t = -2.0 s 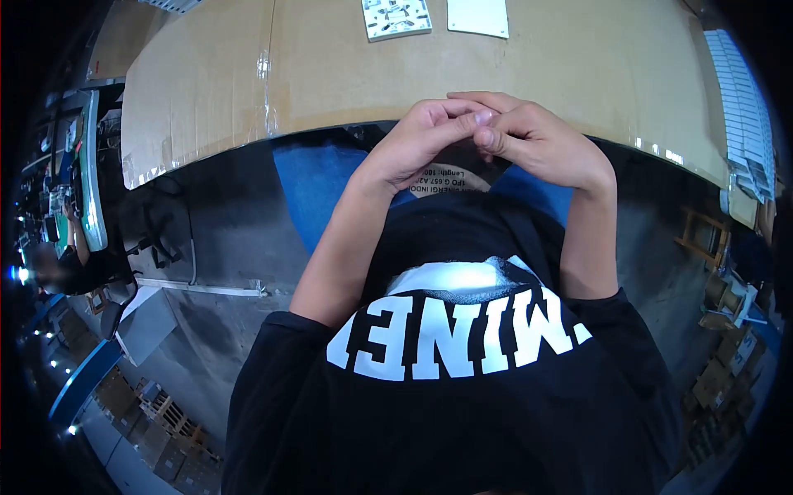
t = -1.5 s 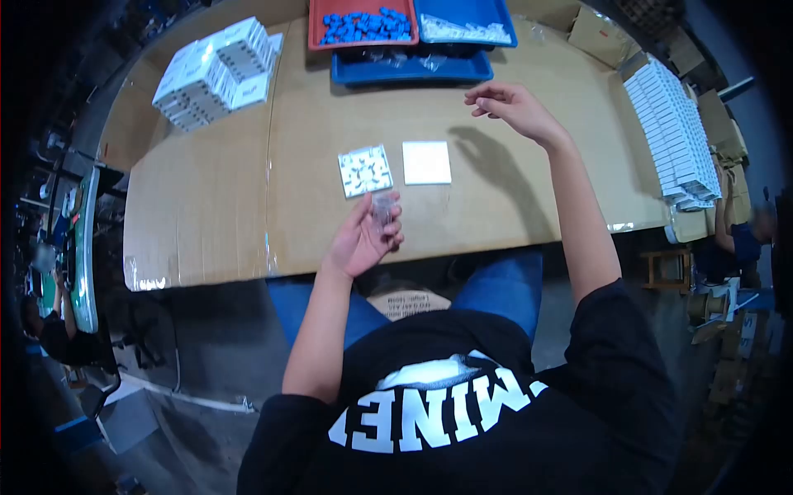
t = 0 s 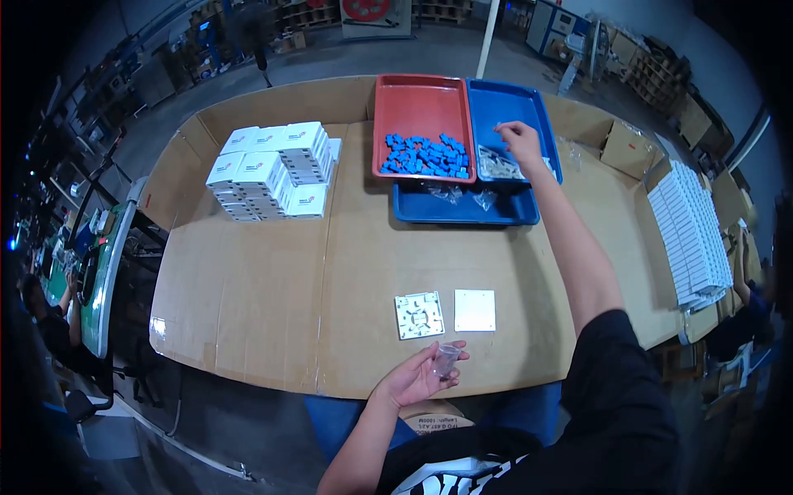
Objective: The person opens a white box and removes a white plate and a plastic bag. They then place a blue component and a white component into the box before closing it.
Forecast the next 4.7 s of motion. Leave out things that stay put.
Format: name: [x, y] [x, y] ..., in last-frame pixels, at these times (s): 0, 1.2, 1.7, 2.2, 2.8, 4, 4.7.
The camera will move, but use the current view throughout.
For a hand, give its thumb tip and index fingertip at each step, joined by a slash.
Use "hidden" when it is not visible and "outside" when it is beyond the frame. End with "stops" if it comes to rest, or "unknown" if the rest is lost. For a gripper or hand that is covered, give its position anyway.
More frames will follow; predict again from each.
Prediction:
small clear plastic zip bag: [445, 360] [443, 373] [440, 375] [434, 383] [441, 364] stops
small metal screw: [497, 130] [447, 359] hidden hidden hidden hidden hidden
left hand: [433, 343]/[461, 345] [434, 353]/[457, 359] [435, 355]/[456, 358] [435, 360]/[452, 362] [427, 352]/[456, 348] stops
right hand: [497, 130]/[497, 132] [455, 361]/[453, 357] [446, 359]/[438, 354] [434, 372]/[433, 375] [468, 328]/[463, 331] [491, 168]/[493, 163] [528, 158]/[523, 155]

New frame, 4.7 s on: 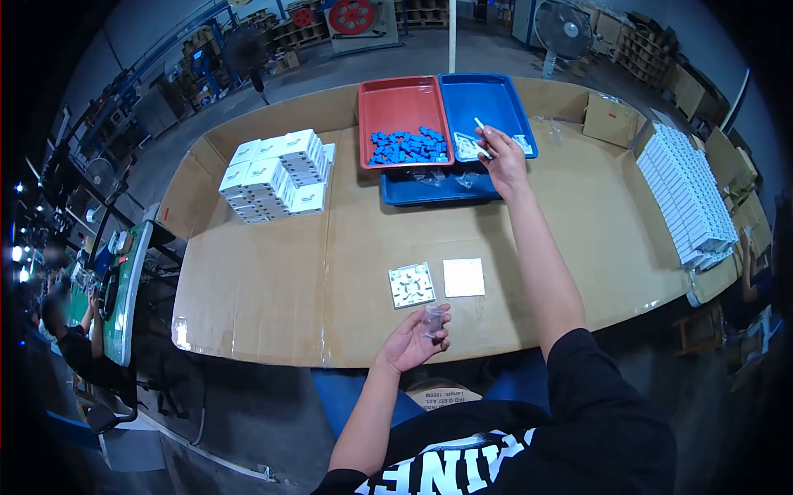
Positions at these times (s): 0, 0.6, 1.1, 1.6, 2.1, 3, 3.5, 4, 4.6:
white plastic wall anchor: [480, 124] [461, 306] [436, 318] hidden hidden hidden [428, 343] [430, 340] [432, 337]
right hand: [488, 131]/[484, 130] [468, 301]/[464, 296] [447, 318]/[443, 313] [440, 328]/[435, 329] [426, 326]/[429, 332] [418, 324]/[429, 333] [422, 316]/[425, 331] [480, 206]/[483, 216] [492, 144]/[484, 144]

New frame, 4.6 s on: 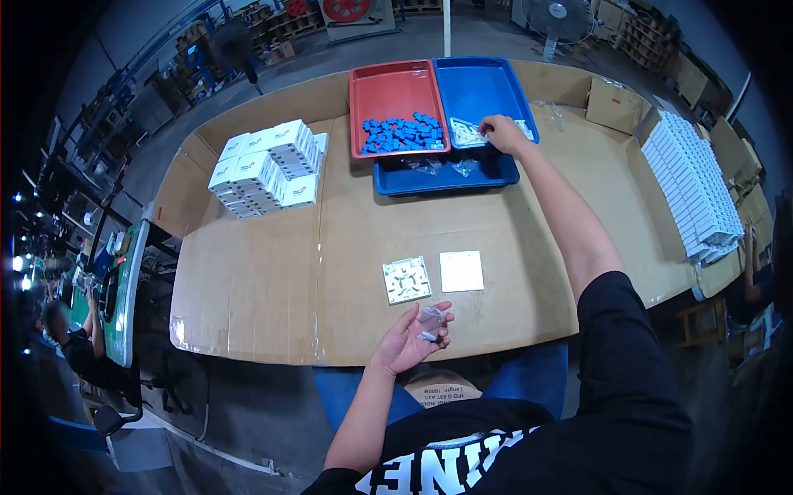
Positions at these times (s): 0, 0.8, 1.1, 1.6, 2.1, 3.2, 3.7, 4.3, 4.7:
small clear plastic zip bag: [430, 324] [432, 323] [434, 323] [431, 324] [428, 323] [426, 340] [428, 333] stops
small metal screw: hidden hidden hidden [491, 94] [457, 295] hidden hidden hidden hidden
left hand: [413, 304]/[447, 305] [414, 303]/[449, 305] [415, 303]/[449, 305] [418, 308]/[447, 307] [412, 310]/[442, 305] [419, 319]/[440, 321] [414, 317]/[446, 317] [405, 311]/[449, 314] [416, 314]/[449, 311]
right hand: [490, 130]/[482, 130] [488, 127]/[486, 126] [484, 128]/[483, 125] [499, 97]/[497, 98] [463, 295]/[459, 289] [428, 333]/[432, 340] [467, 286]/[468, 285] [485, 140]/[483, 136] [470, 129]/[464, 124]

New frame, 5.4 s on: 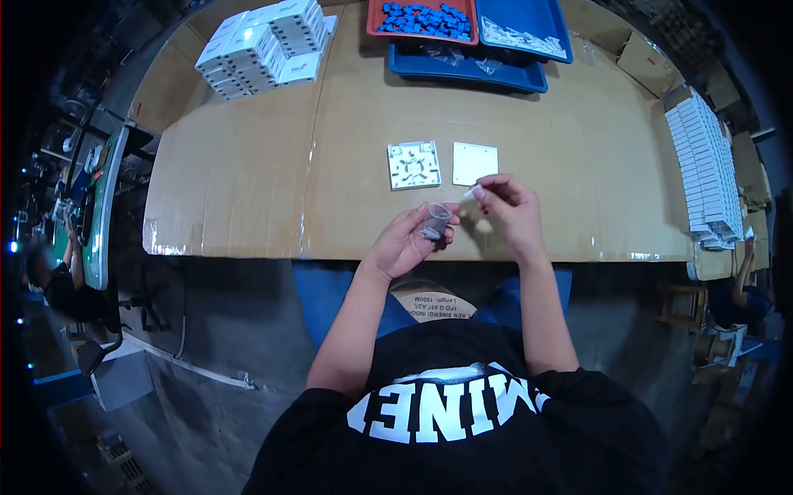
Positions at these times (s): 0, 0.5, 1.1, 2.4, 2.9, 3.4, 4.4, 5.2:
small clear plastic zip bag: [435, 222] [436, 228] [435, 231] [441, 222] [444, 221] [444, 219] [481, 191] [465, 205]
white plastic wall anchor: [471, 192] [441, 218] hidden hidden hidden hidden hidden hidden
thin translucent plastic sleeve: hidden hidden hidden hidden hidden [494, 21] [522, 140] [504, 169]
left hand: [421, 205]/[452, 206] [425, 207]/[451, 213] [425, 208]/[449, 209] [424, 196]/[461, 204] [433, 202]/[462, 205] [434, 200]/[465, 207] [459, 166]/[495, 160] [438, 180]/[479, 174]
right hand: [479, 192]/[478, 185] [456, 210]/[452, 204] [439, 213]/[432, 218] [510, 41]/[508, 39] [503, 26]/[502, 26] [505, 27]/[508, 27] [552, 138]/[553, 128] [534, 158]/[532, 148]

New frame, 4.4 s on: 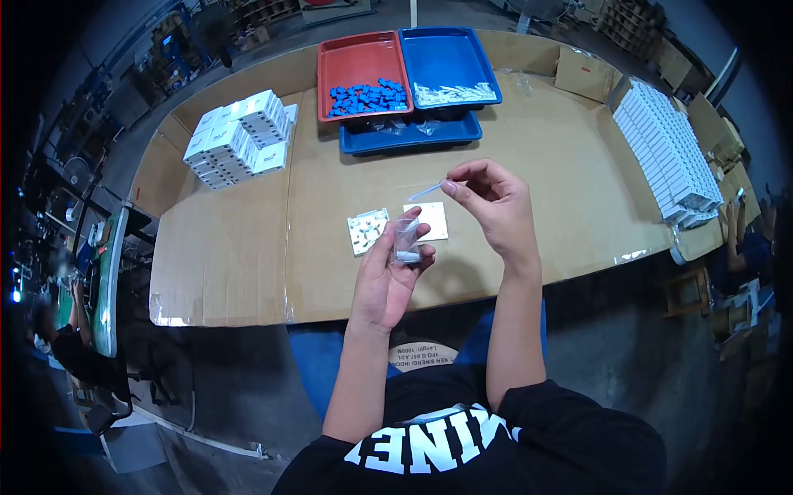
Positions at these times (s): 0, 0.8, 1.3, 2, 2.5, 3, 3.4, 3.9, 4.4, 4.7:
small clear plastic zip bag: [406, 241] [394, 256] [417, 268] [413, 263] [391, 251] [368, 250] stops
thin translucent plastic sleeve: [425, 192] [415, 219] [417, 253] hidden hidden hidden hidden hidden hidden hidden
left hand: [382, 226]/[415, 214] [366, 240]/[403, 228] [403, 249]/[429, 248] [406, 254]/[425, 252] [376, 246]/[375, 234] [349, 248]/[350, 239] [353, 248]/[351, 240] [358, 245]/[356, 240] [354, 243]/[352, 238] [358, 249]/[357, 242]
right hand: [449, 182]/[451, 173] [437, 204]/[435, 196] [425, 245]/[419, 240] [423, 255]/[420, 251] [394, 241]/[389, 216] [378, 236]/[375, 230] [380, 237]/[376, 230] [382, 234]/[378, 230] [373, 236]/[371, 230] [372, 242]/[367, 236]

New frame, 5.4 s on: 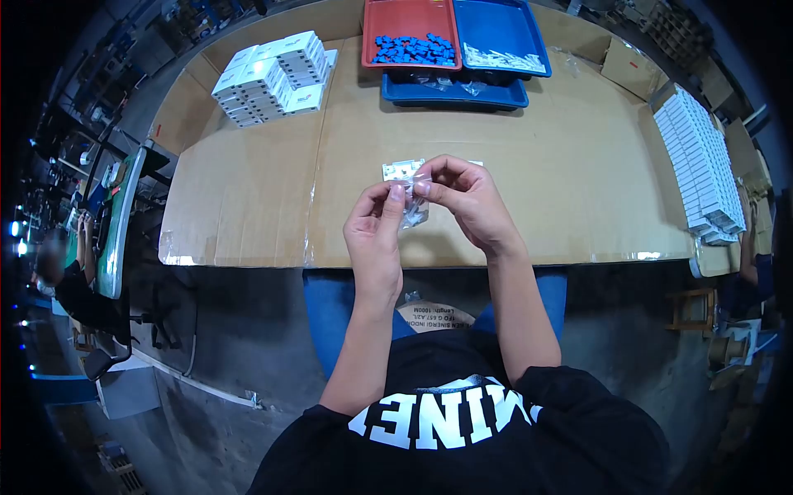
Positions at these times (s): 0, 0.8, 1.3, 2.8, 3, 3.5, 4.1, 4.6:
small clear plastic zip bag: [414, 203] [412, 199] [431, 207] [425, 190] [421, 194] [409, 192] [409, 194] [408, 173]
left hand: [395, 191]/[402, 184] [385, 197]/[401, 196] [410, 204]/[426, 207] [413, 196]/[407, 191] [408, 196]/[401, 188] [398, 197]/[390, 190] [394, 194]/[383, 178] [406, 177]/[407, 166]
right hand: [420, 189]/[418, 182] [431, 190]/[425, 187] [445, 193]/[437, 186] [427, 200]/[423, 184] [426, 195]/[420, 179] [426, 195]/[421, 183] [428, 188]/[427, 182] [425, 167]/[418, 162]

